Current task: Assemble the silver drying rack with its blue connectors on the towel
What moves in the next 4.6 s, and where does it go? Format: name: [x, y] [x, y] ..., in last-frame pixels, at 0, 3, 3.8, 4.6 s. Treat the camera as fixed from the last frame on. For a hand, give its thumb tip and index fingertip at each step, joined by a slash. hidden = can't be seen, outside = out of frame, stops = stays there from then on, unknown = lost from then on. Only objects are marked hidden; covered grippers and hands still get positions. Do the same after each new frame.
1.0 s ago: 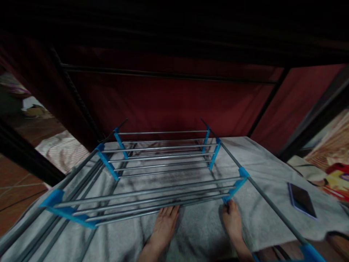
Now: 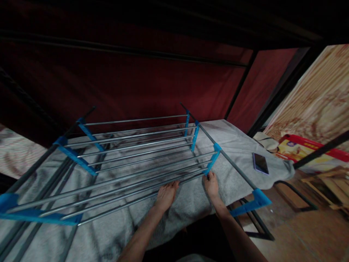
silver drying rack with blue connectors: [148, 162] [148, 163] [157, 162] [157, 161]
left hand: [176, 187]/[179, 185] [80, 228]/[75, 228] [84, 227]/[85, 227] [86, 226]/[87, 226]
right hand: [206, 177]/[206, 173] [194, 191]/[193, 184] [153, 198]/[150, 196] [155, 198]/[151, 197]

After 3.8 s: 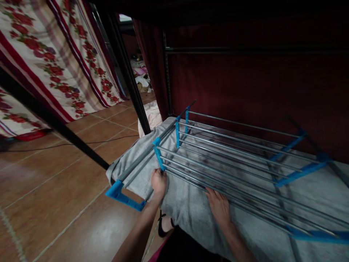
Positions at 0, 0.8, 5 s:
silver metal rod: [214, 194] [215, 195] [217, 184]
left hand: [163, 173]/[164, 174] [164, 174]/[165, 174] [175, 164]/[173, 167]
right hand: [208, 194]/[205, 189] [209, 195]/[206, 191] [279, 230]/[281, 219]

